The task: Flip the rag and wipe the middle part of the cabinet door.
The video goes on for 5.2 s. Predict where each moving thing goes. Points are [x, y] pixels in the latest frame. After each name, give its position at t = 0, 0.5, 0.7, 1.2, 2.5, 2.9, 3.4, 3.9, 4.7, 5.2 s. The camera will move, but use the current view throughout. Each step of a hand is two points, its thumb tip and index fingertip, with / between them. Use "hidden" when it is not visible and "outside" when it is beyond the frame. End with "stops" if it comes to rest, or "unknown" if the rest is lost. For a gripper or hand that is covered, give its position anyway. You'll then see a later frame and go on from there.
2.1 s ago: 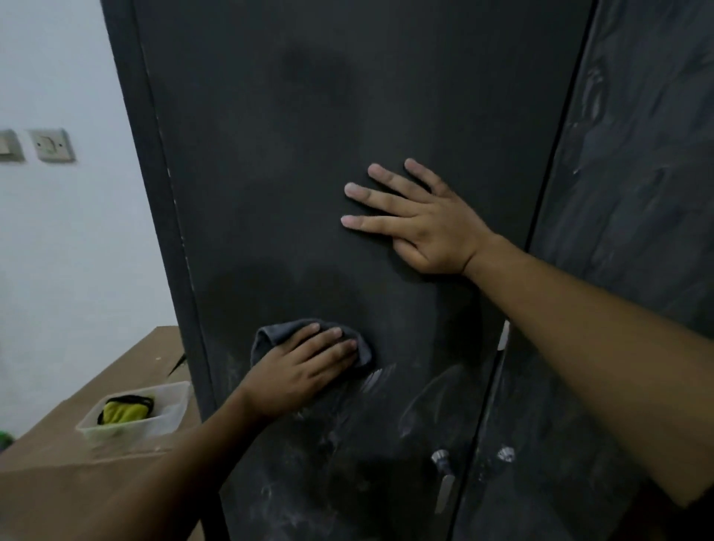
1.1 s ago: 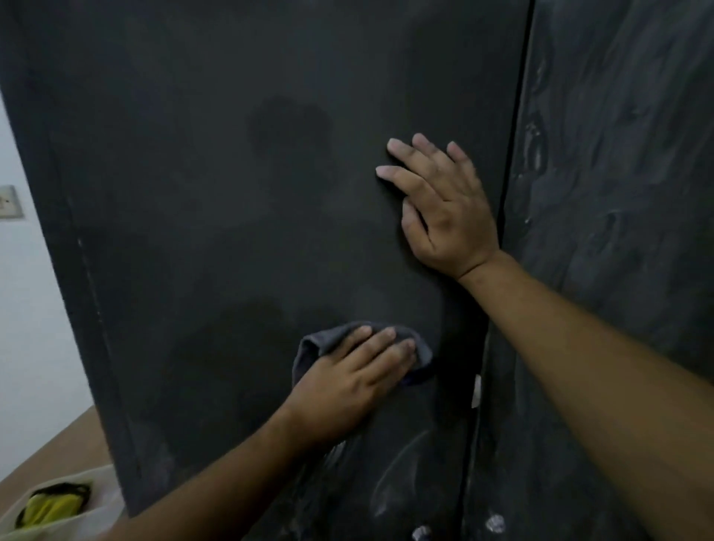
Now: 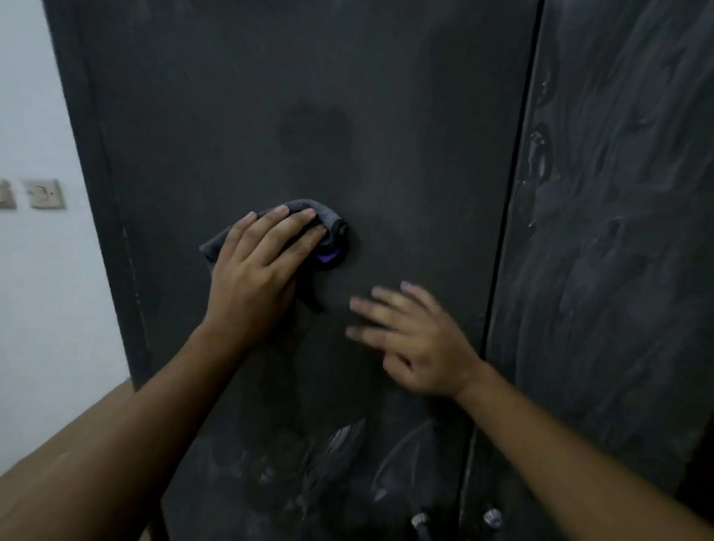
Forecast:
gray and purple rag: [284, 234] [214, 351] [190, 295] [187, 383] [203, 446] [177, 419] [225, 505] [222, 419] [253, 448] [244, 463]
left hand: [291, 248]/[311, 219] [231, 367]/[256, 347] [202, 306]/[213, 279] [203, 402]/[208, 365] [209, 465]/[198, 438] [176, 438]/[165, 406] [218, 533]/[230, 496] [224, 438]/[221, 412] [262, 457]/[265, 441] [241, 486]/[252, 450]
right hand: [384, 345]/[351, 322] [334, 274]/[303, 239] [334, 278]/[300, 246] [259, 294]/[221, 263] [231, 320]/[192, 277] [231, 323]/[192, 280] [230, 321]/[193, 278] [230, 320]/[195, 279] [233, 317]/[196, 277] [239, 325]/[212, 302]

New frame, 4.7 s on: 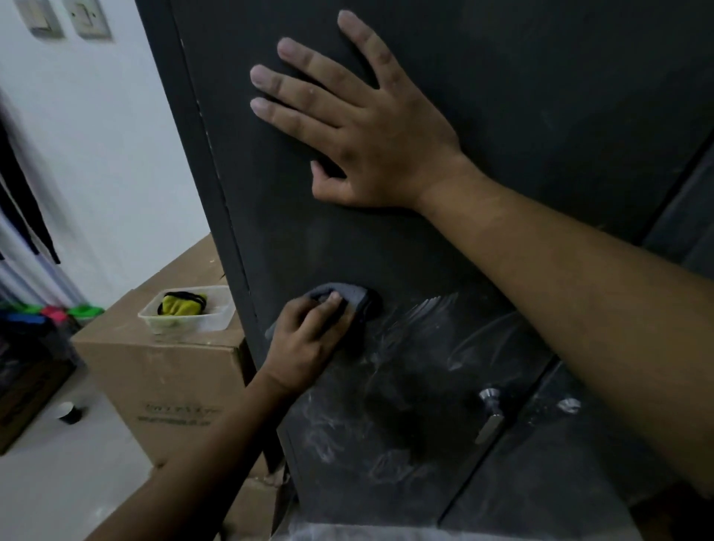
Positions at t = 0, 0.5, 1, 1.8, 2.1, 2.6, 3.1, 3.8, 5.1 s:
gray and purple rag: [332, 306] [324, 318] [382, 161] [463, 115] [444, 129] [427, 158] [416, 157] outside outside
left hand: [341, 316]/[345, 301] [322, 338]/[333, 307] [368, 140]/[372, 102] [303, 140]/[318, 89] [314, 161]/[324, 97] [318, 158]/[327, 103] [317, 162]/[328, 106] outside outside
right hand: [317, 146]/[268, 81] [326, 156]/[289, 122] [372, 188]/[381, 141] [425, 172]/[447, 98] [437, 160]/[425, 112] [409, 193]/[405, 154] [407, 181]/[393, 152] [233, 14]/outside outside

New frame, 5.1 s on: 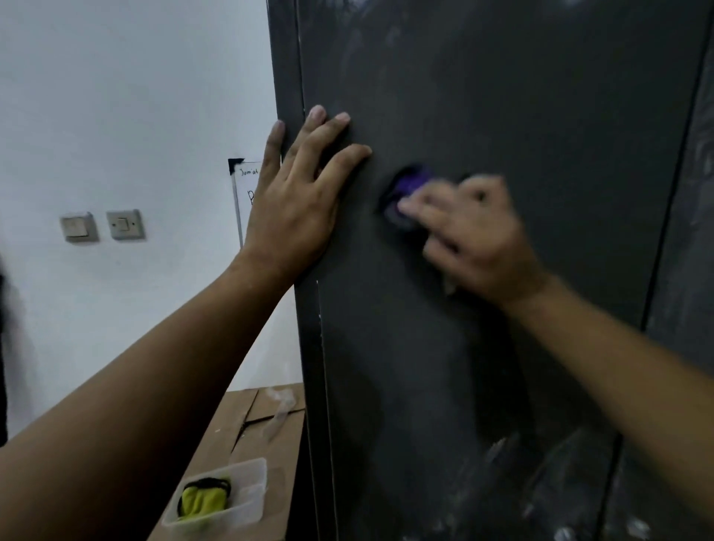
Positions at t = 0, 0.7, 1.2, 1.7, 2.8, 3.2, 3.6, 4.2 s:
gray and purple rag: [422, 206] [476, 346] [549, 274] [563, 260] [524, 90] [426, 163] [488, 36] [404, 111]
left hand: [340, 171]/[351, 143] [428, 235]/[446, 201] [453, 258]/[477, 214] [453, 257]/[477, 214] [365, 195]/[383, 140] [348, 187]/[345, 129] [340, 187]/[336, 129] [331, 184]/[326, 145]
right hand: [430, 217]/[409, 192] [472, 368]/[454, 362] [551, 289]/[528, 272] [561, 272]/[543, 257] [530, 101]/[508, 70] [428, 188]/[404, 179] [492, 49]/[473, 9] [398, 123]/[382, 125]

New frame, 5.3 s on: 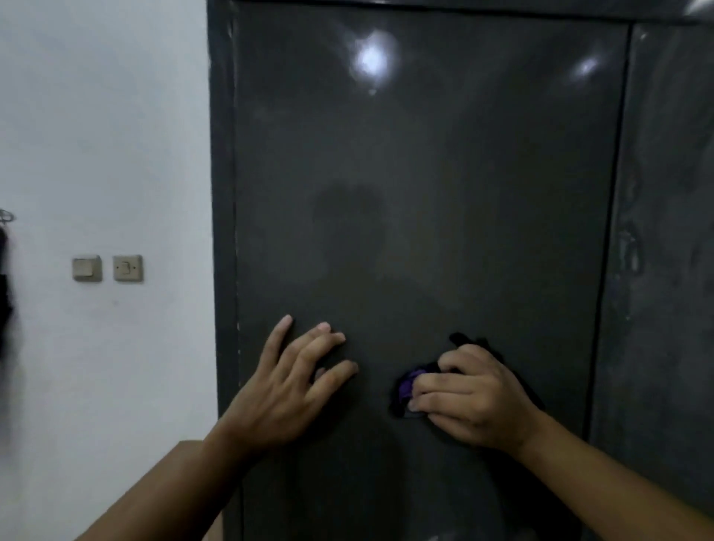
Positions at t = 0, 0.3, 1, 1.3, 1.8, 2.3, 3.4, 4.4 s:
gray and purple rag: [430, 385] [463, 369] [497, 403] [502, 455] [463, 499] outside outside [459, 524]
left hand: [325, 371]/[345, 350] [394, 389]/[419, 358] [392, 383]/[409, 362] [392, 385]/[408, 363] [399, 386]/[408, 364] [399, 389]/[410, 364] [341, 472]/[347, 456] [340, 475]/[348, 457]
right hand: [419, 399]/[414, 399] [459, 382]/[439, 372] [493, 424]/[474, 391] [498, 458]/[478, 436] [451, 512]/[431, 507] outside outside [452, 532]/[430, 523]

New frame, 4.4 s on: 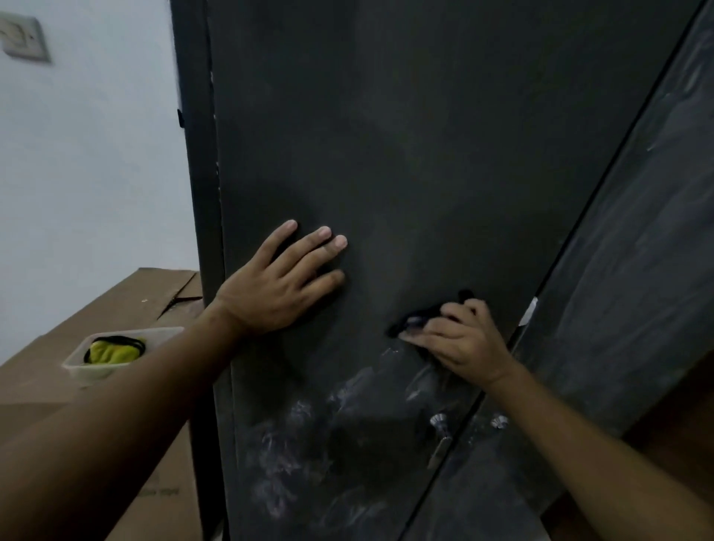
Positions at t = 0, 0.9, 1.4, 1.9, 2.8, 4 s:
gray and purple rag: [430, 323] [435, 315] [415, 312] [456, 314] [475, 335] [452, 351]
left hand: [325, 280]/[336, 263] [323, 276]/[331, 258] [323, 274]/[342, 249] [325, 275]/[342, 248] [382, 297]/[391, 271] [385, 295]/[387, 272]
right hand: [422, 329]/[403, 323] [429, 330]/[418, 337] [410, 323]/[389, 321] [449, 321]/[429, 307] [473, 344]/[449, 339] [448, 370]/[428, 370]

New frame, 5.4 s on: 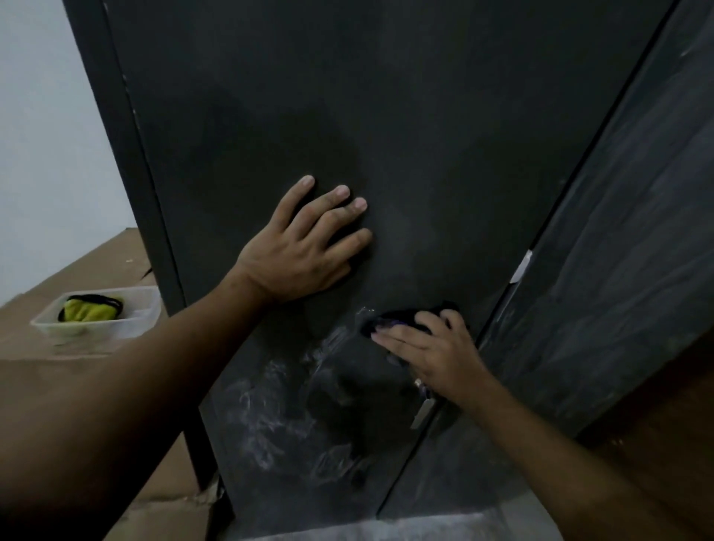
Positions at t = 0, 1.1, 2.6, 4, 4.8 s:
gray and purple rag: [404, 326] [393, 309] [405, 295] [272, 267] [295, 319]
left hand: [354, 246]/[357, 219] [353, 246]/[356, 219] [340, 255]/[352, 227] [267, 312]/[290, 260] [314, 338]/[333, 327]
right hand: [399, 345]/[377, 326] [386, 322]/[364, 312] [419, 276]/[396, 248] [382, 260]/[345, 219] [374, 261]/[351, 223]

